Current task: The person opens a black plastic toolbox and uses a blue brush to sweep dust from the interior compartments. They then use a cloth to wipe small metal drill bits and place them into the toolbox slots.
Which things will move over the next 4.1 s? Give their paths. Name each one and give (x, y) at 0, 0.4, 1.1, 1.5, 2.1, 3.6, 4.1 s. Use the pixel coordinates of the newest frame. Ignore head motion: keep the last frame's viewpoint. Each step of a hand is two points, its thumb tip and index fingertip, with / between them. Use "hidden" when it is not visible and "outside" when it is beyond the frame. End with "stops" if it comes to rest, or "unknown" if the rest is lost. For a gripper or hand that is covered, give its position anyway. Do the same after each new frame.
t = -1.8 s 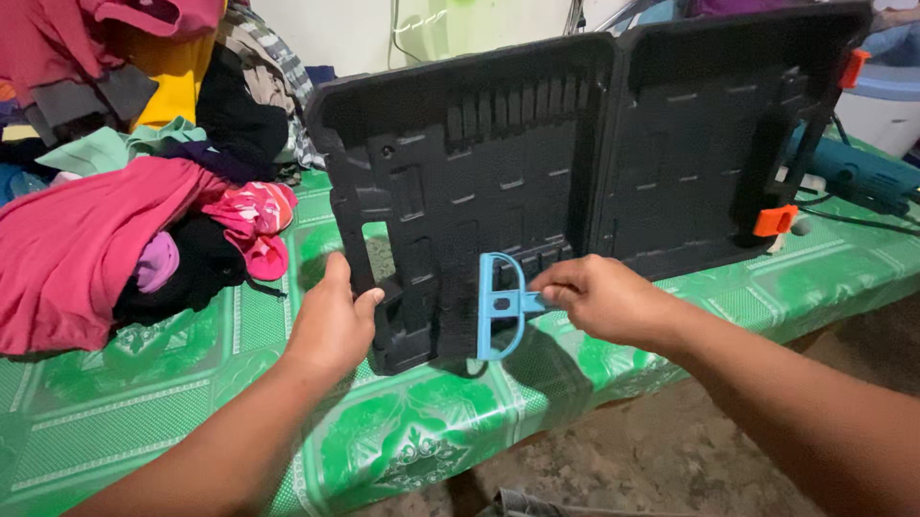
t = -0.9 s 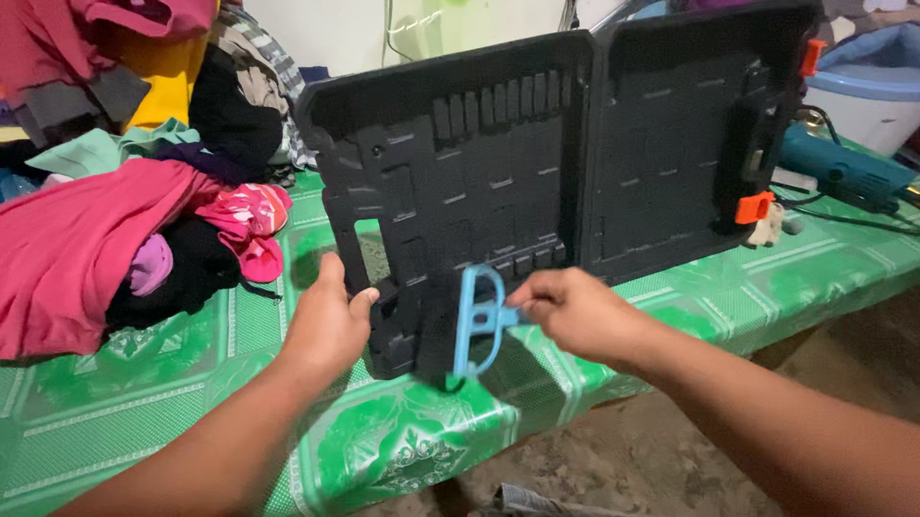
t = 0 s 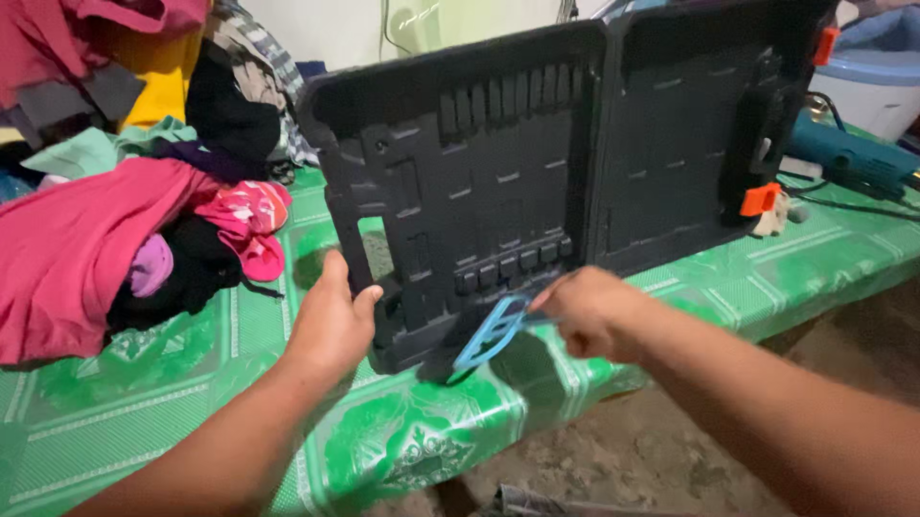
black plastic toolbox: (599, 165) (599, 165) (610, 166) (597, 166) (594, 177) (579, 178) (575, 175)
blue hand brush: (492, 333) (569, 298) (543, 323) (646, 351) (643, 256) (698, 231) (717, 230)
left hand: (378, 290)/(345, 274) (376, 288)/(342, 274) (385, 286)/(351, 264) (379, 285)/(343, 262) (364, 291)/(337, 278) (352, 296)/(327, 278) (354, 292)/(328, 273)
right hand: (562, 302)/(554, 311) (634, 306)/(608, 285) (588, 281)/(580, 282) (686, 311)/(691, 313) (710, 291)/(684, 263) (732, 248)/(735, 228) (765, 247)/(750, 225)

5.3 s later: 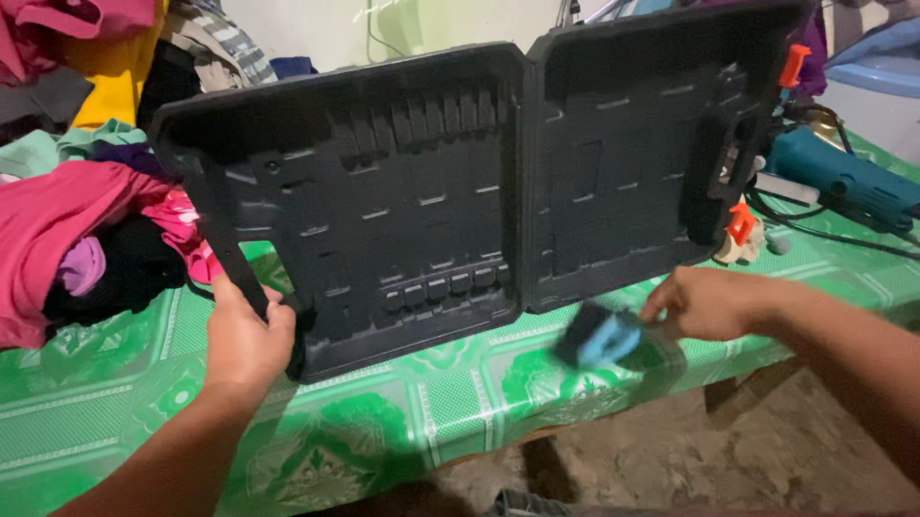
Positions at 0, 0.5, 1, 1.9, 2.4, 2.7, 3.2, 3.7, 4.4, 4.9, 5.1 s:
black plastic toolbox: (525, 191) (528, 184) (527, 184) (522, 205) (509, 225) (488, 232) (477, 265) (490, 275) (477, 272) (427, 285) (415, 273)
blue hand brush: (609, 339) (500, 382) (690, 340) (622, 250) (602, 284) (590, 280) (590, 267) (589, 276) (618, 259) (751, 205) (785, 208)
left hand: (277, 303)/(249, 286) (279, 301)/(254, 283) (280, 304)/(258, 278) (283, 311)/(259, 293) (271, 318)/(238, 309) (251, 327)/(225, 313) (253, 340)/(226, 336) (271, 330)/(244, 317) (428, 274)/(413, 221) (538, 258)/(520, 227) (575, 251)/(555, 220)
right hand: (670, 332)/(647, 317) (552, 395)/(525, 364) (738, 359)/(732, 345) (662, 289)/(682, 275) (630, 314)/(654, 295) (618, 316)/(628, 294) (617, 305)/(634, 283) (611, 310)/(626, 292) (646, 302)/(652, 268) (773, 246)/(784, 216) (805, 246)/(815, 220)

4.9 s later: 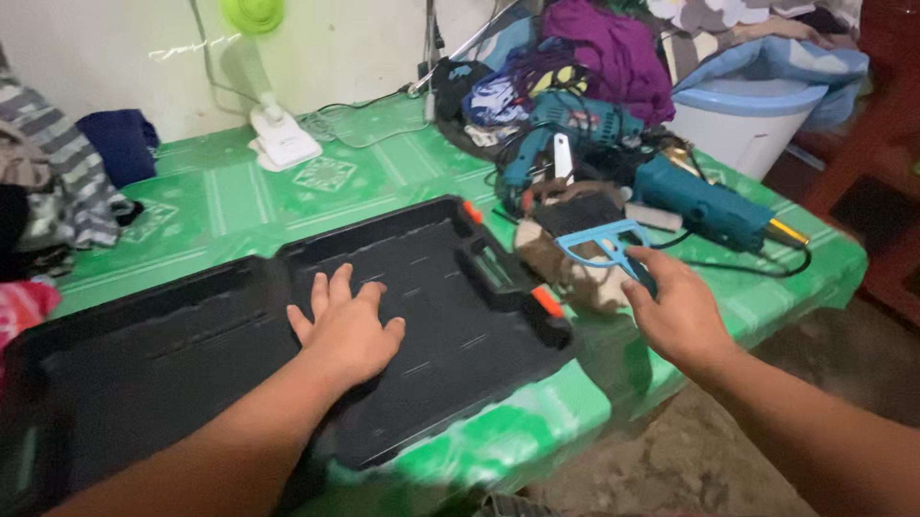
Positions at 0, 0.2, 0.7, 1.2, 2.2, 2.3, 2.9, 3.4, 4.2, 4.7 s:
black plastic toolbox: (295, 359) (284, 346) (290, 325) stops
blue hand brush: (604, 241) (638, 235) (649, 237) (639, 263) (669, 167) (666, 164) (657, 179) (661, 170) (642, 189) (621, 197)
beige cloth: (572, 270) (572, 270) (572, 270) (572, 270) (674, 201) (686, 204) (701, 230) stops
left hand: (398, 329)/(379, 291) (440, 311)/(418, 276) (521, 292)/(506, 262) (528, 284)/(518, 285) (630, 213)/(641, 203) (631, 212)/(642, 206) (508, 267)/(488, 266) (554, 269)/(541, 266) (578, 270)/(562, 266) (559, 240)/(553, 244)
right hand: (628, 284)/(635, 249) (659, 272)/(665, 243) (667, 266)/(668, 242) (654, 297)/(661, 266) (649, 193)/(639, 193) (654, 199)/(641, 197) (673, 207)/(664, 195) (672, 200)/(666, 207) (664, 216)/(670, 230) (653, 208)/(662, 228)

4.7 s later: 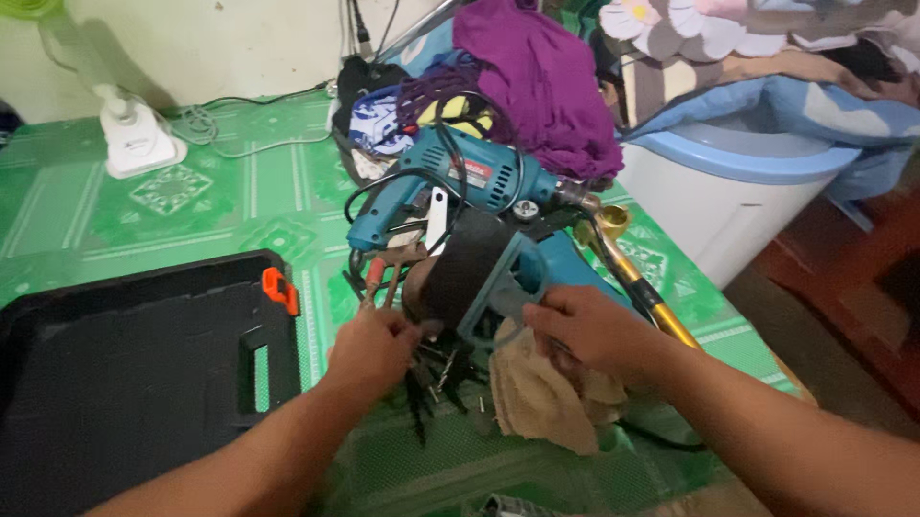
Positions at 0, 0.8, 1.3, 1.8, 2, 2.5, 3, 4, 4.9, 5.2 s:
blue hand brush: (497, 292) (481, 293) (494, 300) (502, 299) (508, 287) (513, 300) (508, 289) (490, 263) (483, 343) (483, 343)
beige cloth: (549, 391) (549, 391) (549, 391) (549, 391) (549, 391) (549, 391) (549, 391) (549, 391) (536, 355) (503, 380)
small gray-tipped metal bit: (428, 329) (415, 317) (404, 309) (416, 317) (415, 316) (407, 301) (407, 292) (435, 300) (463, 293) (478, 293)
left hand: (413, 334)/(410, 334) (404, 309)/(390, 318) (397, 288)/(398, 298) (416, 322)/(410, 315) (412, 318)/(410, 308) (400, 301)/(398, 296) (403, 279)/(403, 304) (433, 302)/(430, 293) (451, 295)/(452, 291) (469, 286)/(472, 285)
right hand: (533, 317)/(547, 343) (520, 304)/(528, 324) (536, 326)/(533, 333) (536, 302)/(541, 305) (544, 297)/(547, 303) (542, 297)/(543, 300) (540, 290)/(543, 289) (501, 280)/(499, 289) (528, 275)/(534, 277) (493, 296)/(485, 282)

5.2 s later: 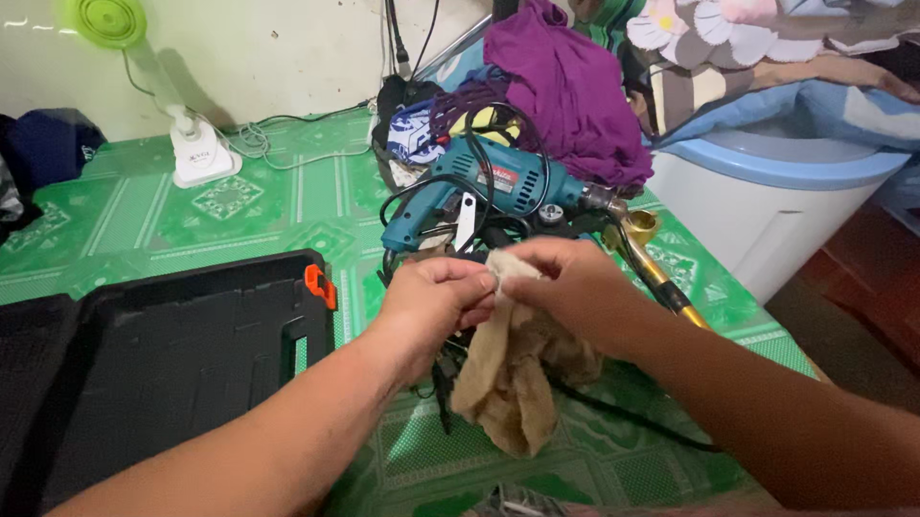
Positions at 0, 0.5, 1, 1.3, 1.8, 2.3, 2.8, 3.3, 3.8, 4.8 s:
beige cloth: (515, 359) (533, 370) (524, 365) (540, 366) (516, 353) (523, 359) (513, 358) (512, 369) (171, 457) (171, 457)
small gray-tipped metal bit: (496, 284) (489, 288) (485, 281) (463, 259) (474, 273) (474, 262) (478, 269) (457, 285) (374, 290) outside
left hand: (487, 277)/(491, 277) (493, 289)/(492, 281) (479, 262)/(484, 303) (446, 253)/(458, 272) (459, 268)/(463, 269) (459, 258)/(467, 279) (458, 251)/(464, 278) (437, 271)/(436, 307) (352, 282)/(355, 314) outside
right hand: (509, 285)/(502, 272) (515, 277)/(512, 294) (509, 275)/(508, 286) (541, 269)/(536, 278) (515, 236)/(497, 240) (488, 279)/(494, 265) (495, 248)/(482, 253) (481, 281)/(482, 282) (413, 304)/(412, 288) outside

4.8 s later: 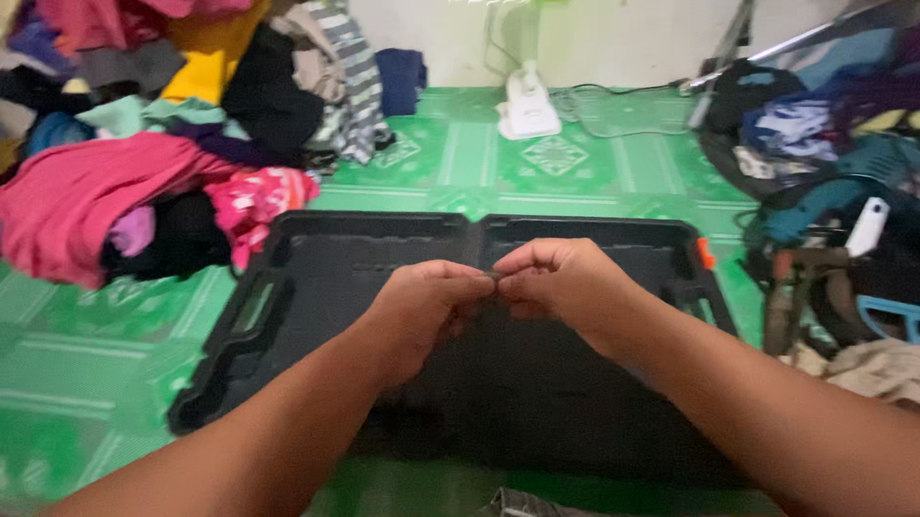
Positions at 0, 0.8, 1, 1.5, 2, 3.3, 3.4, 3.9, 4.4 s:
small gray-tipped metal bit: (493, 277) (330, 370) (334, 377) (347, 386) (348, 379) (339, 365) (335, 369) (338, 388) (342, 381)
left hand: (481, 282)/(482, 287) (335, 352)/(340, 348) (340, 364)/(344, 363) (348, 379)/(354, 358) (337, 394)/(355, 362) (342, 382)/(321, 368) (343, 389)/(329, 370) (336, 404)/(344, 383) (336, 411)/(346, 371)
right hand: (505, 283)/(498, 275) (422, 329)/(417, 329) (430, 332)/(427, 333) (433, 341)/(426, 341) (426, 345)/(426, 341) (431, 358)/(429, 350) (429, 357)/(429, 349) (425, 358)/(425, 354) (426, 363)/(426, 357)

